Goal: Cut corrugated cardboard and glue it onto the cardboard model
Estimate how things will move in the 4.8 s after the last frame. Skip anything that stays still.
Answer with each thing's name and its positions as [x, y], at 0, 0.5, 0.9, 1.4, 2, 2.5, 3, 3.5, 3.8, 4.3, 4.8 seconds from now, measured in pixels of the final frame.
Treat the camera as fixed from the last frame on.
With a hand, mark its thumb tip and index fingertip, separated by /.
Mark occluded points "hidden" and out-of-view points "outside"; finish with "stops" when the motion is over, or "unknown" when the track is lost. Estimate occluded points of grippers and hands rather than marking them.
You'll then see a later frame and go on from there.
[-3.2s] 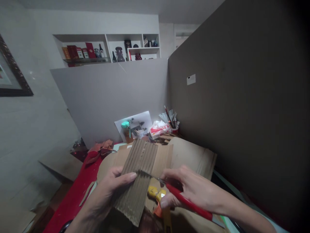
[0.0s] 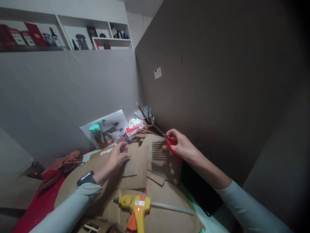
red-handled scissors: [168, 138] [152, 163] [150, 163] [147, 164] [142, 175] stops
corrugated cardboard piece: [160, 150] [133, 171] [74, 189] [43, 215] outside outside outside outside outside outside outside
corrugated cardboard piece: [130, 164] [127, 167] [125, 171] stops
curved cardboard model canopy: [94, 227] [94, 227] [94, 227] [94, 227] [94, 227] outside outside [98, 194] [88, 192] [68, 221] [74, 216]
left hand: [130, 148]/[128, 144] [126, 166]/[128, 164] [69, 187]/[66, 191] [34, 218]/[34, 206] outside outside outside outside outside outside outside
right hand: [161, 141]/[162, 139] [140, 155]/[142, 152] [146, 173]/[147, 165] [149, 172]/[149, 164] outside/[102, 214] outside/[82, 226] outside/[82, 225] [70, 210]/[84, 182] [58, 209]/[76, 179] outside/[38, 206] outside/[60, 200]

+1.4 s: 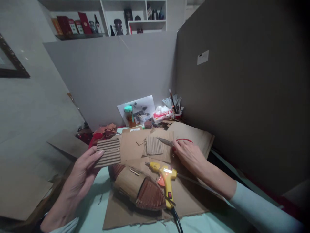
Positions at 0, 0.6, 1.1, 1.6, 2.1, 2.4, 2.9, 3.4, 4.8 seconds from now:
corrugated cardboard piece: [108, 153] [104, 166] [100, 174] [100, 173] [101, 173] [107, 173] [110, 179] [107, 174] [131, 178]
curved cardboard model canopy: [130, 182] [130, 182] [132, 181] [131, 177] [139, 152] [134, 148] [127, 159] [129, 158] [142, 168]
left hand: [105, 152]/[103, 147] [103, 159]/[99, 159] [97, 164]/[97, 166] [96, 166]/[97, 166] [92, 168]/[95, 170] [94, 171]/[98, 171] [104, 175]/[104, 166] [114, 167]/[101, 153] [126, 168]/[123, 148]
right hand: [175, 152]/[175, 146] [139, 192]/[143, 166] [129, 198]/[128, 169] [131, 190]/[128, 168] [133, 151]/[134, 140] [130, 146]/[131, 136] [121, 163]/[120, 140] [124, 155]/[125, 143] [139, 151]/[122, 175]

